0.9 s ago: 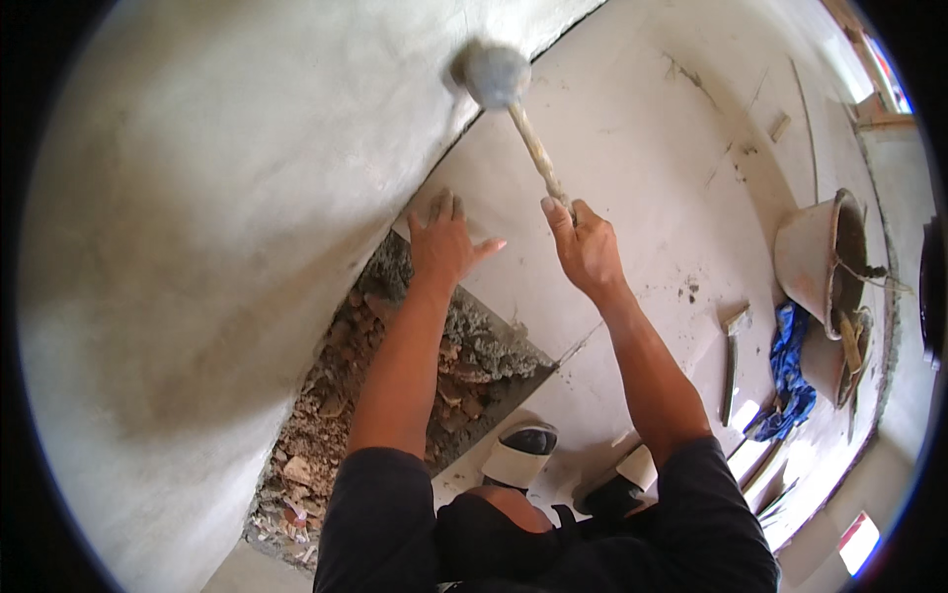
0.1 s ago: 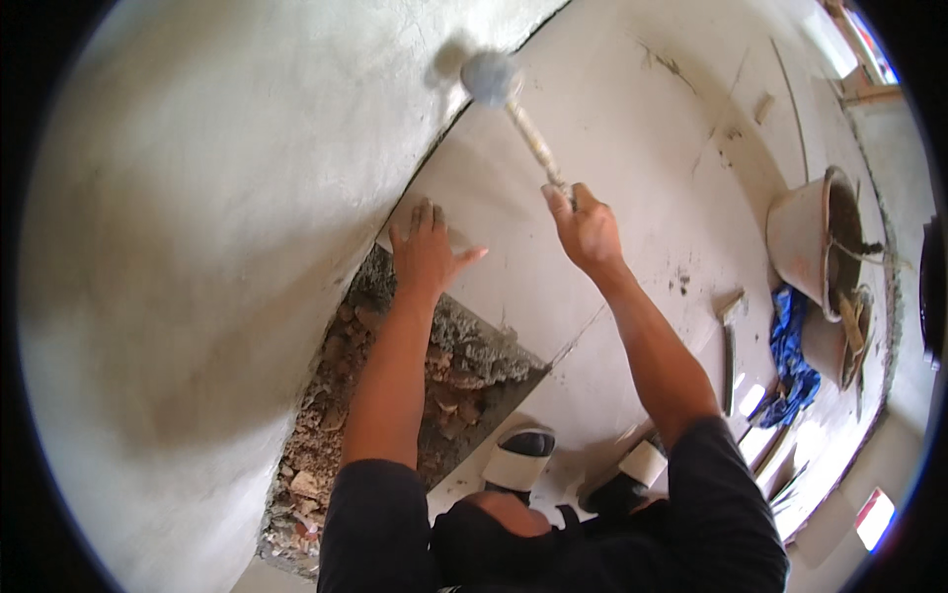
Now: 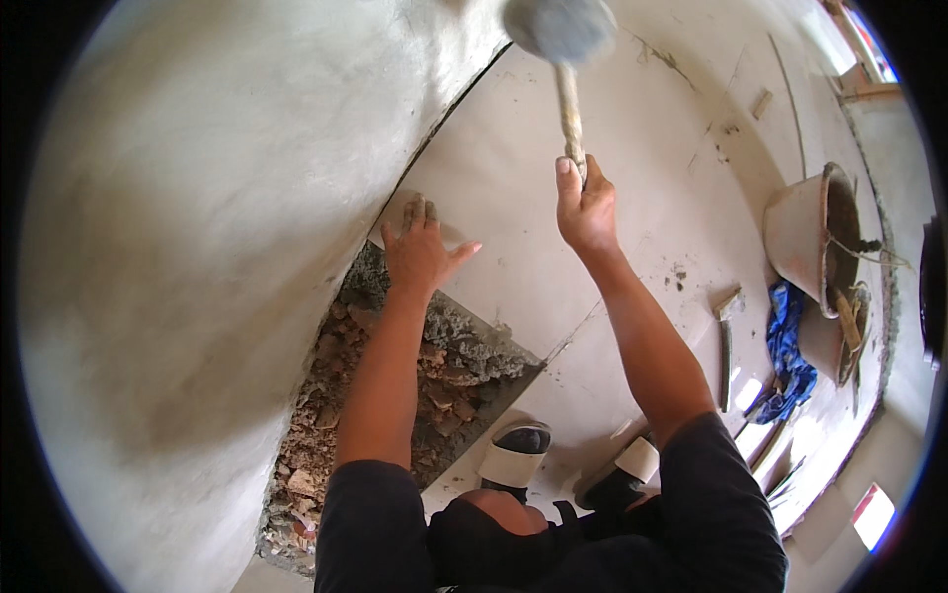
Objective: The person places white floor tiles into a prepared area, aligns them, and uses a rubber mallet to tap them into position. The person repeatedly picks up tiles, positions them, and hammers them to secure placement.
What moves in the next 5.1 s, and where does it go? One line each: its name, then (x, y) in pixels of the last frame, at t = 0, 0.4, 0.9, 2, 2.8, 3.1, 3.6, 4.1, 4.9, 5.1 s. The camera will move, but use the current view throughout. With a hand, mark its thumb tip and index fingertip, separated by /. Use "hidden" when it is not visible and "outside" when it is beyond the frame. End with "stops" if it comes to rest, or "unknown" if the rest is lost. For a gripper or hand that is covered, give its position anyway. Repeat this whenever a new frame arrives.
rubber mallet with wooden handle: (566, 77) (555, 74) (491, 165) (529, 153) (605, 115) (648, 92) (659, 174) (665, 192) (700, 85) (621, 170)
left hand: (476, 246)/(426, 203) (476, 249)/(424, 204) (467, 255)/(422, 202) (465, 258)/(423, 202) (543, 204)/(522, 137) (580, 238)/(559, 160) (607, 258)/(586, 175) (615, 261)/(589, 181) (558, 201)/(505, 127) (556, 202)/(505, 131)
right hand: (552, 165)/(563, 189) (567, 148)/(579, 183) (514, 222)/(536, 243) (555, 215)/(572, 240) (621, 176)/(638, 199) (668, 174)/(670, 205) (652, 202)/(659, 225) (665, 229)/(673, 249) (699, 193)/(691, 217) (628, 222)/(640, 237)

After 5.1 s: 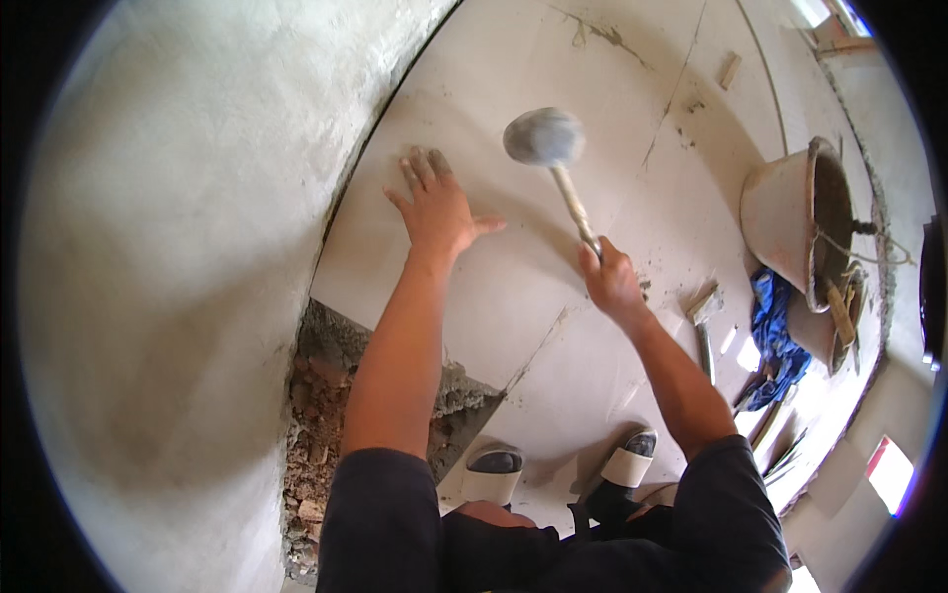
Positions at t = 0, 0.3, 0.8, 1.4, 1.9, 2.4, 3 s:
rubber mallet with wooden handle: (563, 178) (584, 220) (519, 77) (549, 92) (588, 184) (558, 179) (604, 172)
left hand: (496, 222)/(429, 154) (500, 228)/(429, 155) (499, 228)/(434, 156) (493, 223)/(431, 147) (500, 270)/(452, 190) (505, 271)/(457, 192) (566, 286)/(515, 211)
right hand: (575, 239)/(592, 251) (596, 281)/(608, 294) (545, 145)/(562, 170) (574, 183)/(597, 198) (608, 254)/(613, 274) (574, 236)/(585, 267) (592, 198)/(593, 231)

